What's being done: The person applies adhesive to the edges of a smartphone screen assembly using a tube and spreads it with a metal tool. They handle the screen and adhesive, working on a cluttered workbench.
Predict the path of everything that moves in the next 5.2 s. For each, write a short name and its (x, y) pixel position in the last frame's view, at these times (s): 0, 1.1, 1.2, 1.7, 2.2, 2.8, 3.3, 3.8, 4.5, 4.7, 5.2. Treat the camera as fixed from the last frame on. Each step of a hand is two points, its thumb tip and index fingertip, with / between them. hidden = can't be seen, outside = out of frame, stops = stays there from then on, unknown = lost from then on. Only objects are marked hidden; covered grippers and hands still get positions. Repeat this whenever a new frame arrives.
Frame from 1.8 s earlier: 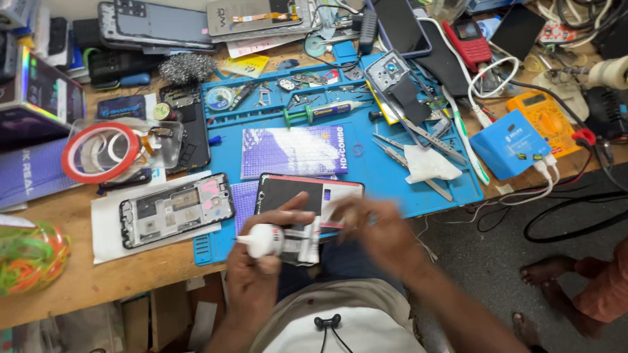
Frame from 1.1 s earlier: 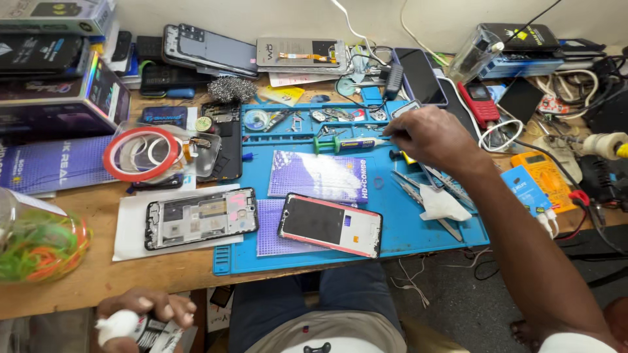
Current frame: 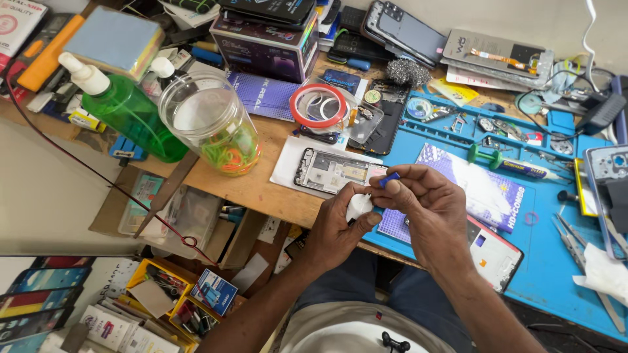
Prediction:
white glue tube: (359, 207) (363, 210) (363, 211) (367, 217) (298, 147) (275, 146) stops
small blue glue cap: (389, 179) (391, 184) (391, 185) (387, 207) (305, 131) (297, 129) stops
long metal tweezers: (589, 275) (589, 275) (589, 275) (589, 275) (589, 275) (589, 275) (589, 275) (621, 257) (619, 300) outside (614, 329)
left hand: (381, 218)/(372, 196) (385, 219)/(376, 200) (385, 221)/(376, 200) (386, 234)/(371, 205) (288, 152)/(286, 114) (389, 237)/(402, 168) (396, 240)/(432, 168) (405, 246)/(426, 173) (403, 249)/(411, 184) (405, 250)/(421, 178) (412, 273)/(424, 192)
right hand: (394, 188)/(390, 175) (395, 191)/(391, 179) (396, 192)/(392, 179) (392, 214)/(390, 201) (490, 195)/(489, 186) (490, 309)/(540, 236) (602, 284)/(624, 256) (625, 236)/outside (611, 257)/(603, 237) (626, 298)/outside (571, 288)/(573, 269)

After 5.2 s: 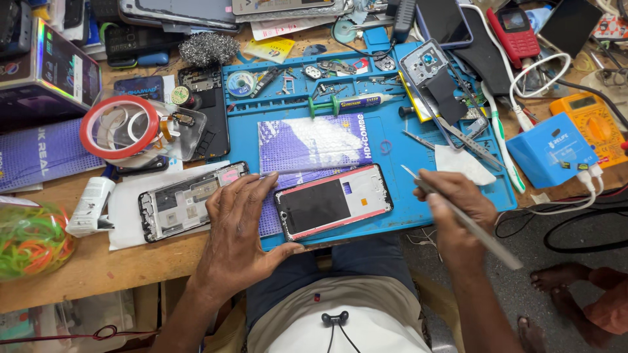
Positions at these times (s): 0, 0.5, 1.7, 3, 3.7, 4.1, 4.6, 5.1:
long metal tweezers: (463, 218) (416, 221) (410, 220) (458, 202) (423, 220) stops
left hand: (306, 256)/(273, 175) (303, 255)/(270, 179) (305, 257)/(272, 180) (292, 245)/(267, 181) stops
right hand: (431, 193)/(426, 175) (387, 197)/(388, 183) (386, 197)/(387, 185) (416, 191)/(418, 178) (394, 203)/(394, 190) stops

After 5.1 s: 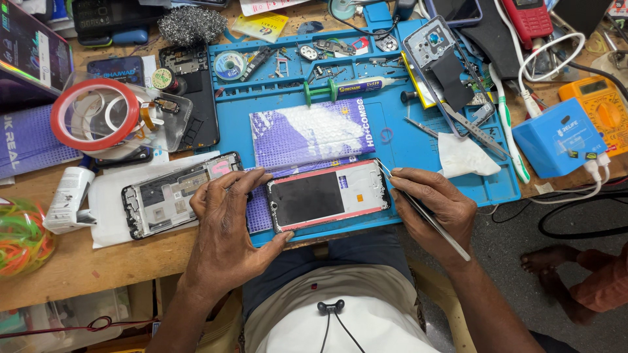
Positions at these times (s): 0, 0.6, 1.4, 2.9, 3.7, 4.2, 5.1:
phone screen assembly with black and silver back: (328, 196) (328, 194) (328, 194) (327, 193) (329, 191) (329, 191) (318, 174)
long metal tweezers: (425, 212) (420, 212) (420, 211) (342, 339) (421, 279) (461, 231) (468, 230)
thin red tape liner strip: (324, 172) (323, 171) (323, 170) (242, 264) hidden hidden hidden
thin red tape liner strip: (332, 219) (332, 218) (332, 217) (334, 217) (334, 215) (334, 215) (324, 198)
left hand: (289, 240)/(260, 174) (288, 241)/(260, 175) (290, 240)/(261, 174) (293, 240)/(258, 171) (183, 299)/(198, 282) (132, 289)/(47, 259) (281, 219)/(235, 133)
right hand: (393, 194)/(395, 180) (390, 194)/(390, 183) (393, 191)/(391, 176) (297, 309)/(294, 318) (385, 264)/(388, 262) (426, 206)/(431, 201) (437, 209)/(441, 199)

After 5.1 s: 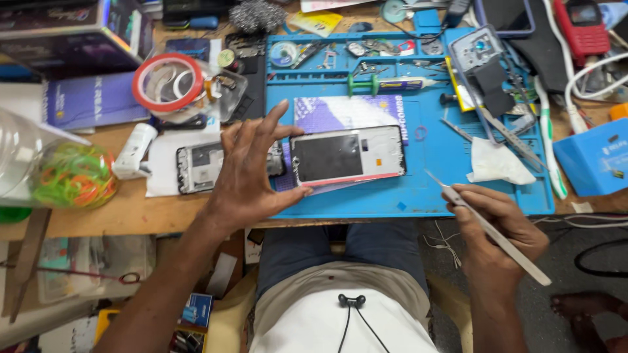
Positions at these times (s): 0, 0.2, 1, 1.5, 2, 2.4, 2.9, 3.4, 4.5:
phone screen assembly with black and silver back: (347, 155) (346, 158) (344, 157) (344, 157) (344, 158) (345, 159) (345, 159) (347, 158) (328, 148)
long metal tweezers: (489, 228) (472, 217) (482, 175) (479, 174) (479, 175) (479, 175) (478, 175) (467, 186) (418, 199)
thin red tape liner strip: (349, 178) (349, 181) (347, 181) (347, 182) (348, 182) (348, 182) (347, 183) (350, 180) (347, 161)
left hand: (307, 194)/(281, 104) (310, 198)/(283, 119) (308, 197)/(280, 121) (309, 198)/(281, 122) (308, 198)/(283, 122) (309, 198)/(284, 124) (309, 198)/(284, 124) (313, 197)/(284, 118) (331, 207)/(266, 154)
right hand: (459, 205)/(465, 195) (442, 198)/(446, 186) (443, 173)/(466, 163) (440, 174)/(462, 164) (441, 175)/(464, 164) (441, 175)/(463, 166) (440, 176)/(462, 166) (431, 176)/(440, 168) (395, 188)/(401, 160)

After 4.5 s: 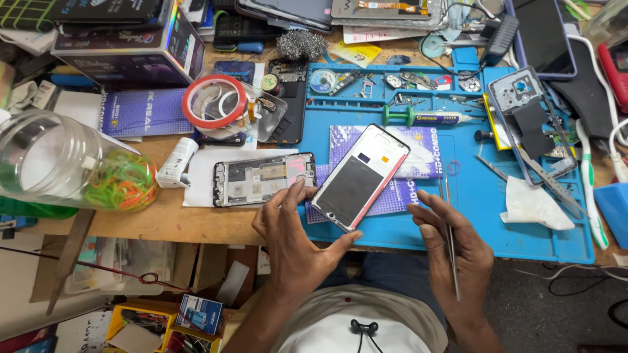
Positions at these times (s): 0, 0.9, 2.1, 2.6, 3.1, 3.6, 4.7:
phone screen assembly with black and silver back: (360, 177) (366, 212) (377, 212) (379, 219) stops
long metal tweezers: (450, 238) (534, 282) (473, 250) (467, 258) (463, 260) (463, 259) (456, 259)
purple and white HD+COMBO bubble sleeve: (392, 150) (407, 153) (400, 155) stops
thin red tape liner strip: (378, 192) (380, 227) (400, 190) (403, 197) stops
left hand: (358, 236)/(300, 179) (348, 174)/(410, 210) (363, 248)/(369, 175) (364, 248)/(380, 185) stops
right hand: (426, 224)/(434, 197) (492, 264)/(528, 247) (452, 241)/(460, 223) (447, 245)/(457, 231) (444, 245)/(452, 235) (444, 242)/(450, 233) (437, 244)/(440, 233)

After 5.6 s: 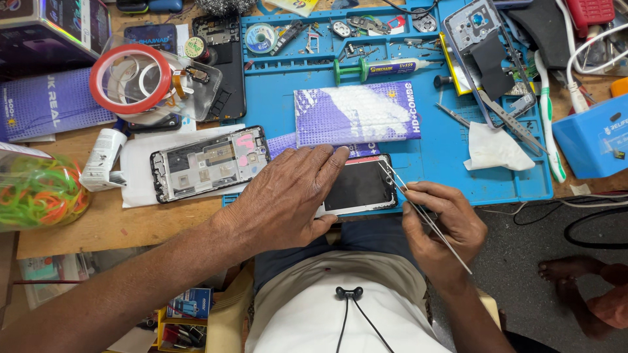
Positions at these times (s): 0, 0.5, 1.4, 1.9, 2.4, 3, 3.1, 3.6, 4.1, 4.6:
phone screen assembly with black and silver back: (341, 186) (339, 186) (337, 190) (337, 189) (337, 189) (337, 189) (337, 189) (339, 185) (379, 178) (384, 127)
long metal tweezers: (425, 217) (423, 210) (446, 203) (378, 228) (450, 193) (462, 189) (462, 189) (462, 189) (462, 189) hidden
thin red tape liner strip: (362, 160) (360, 160) (315, 174) (312, 165) (94, 275) hidden hidden hidden hidden hidden
left hand: (332, 220)/(339, 148) (331, 221)/(339, 148) (319, 189)/(319, 150) (305, 168)/(302, 163) (64, 299)/(92, 266) (243, 257)/(204, 191) (276, 242)/(247, 159) (289, 229)/(262, 137) (344, 248)/(272, 192) (326, 240)/(283, 202)
right hand: (405, 204)/(410, 192) (401, 194)/(404, 184) (419, 173)/(423, 169) (364, 211)/(362, 195) (430, 192)/(432, 176) (446, 165)/(466, 142) (442, 178)/(464, 157) (420, 228)/(426, 204) (446, 220)/(385, 185) (422, 117)/(390, 121)

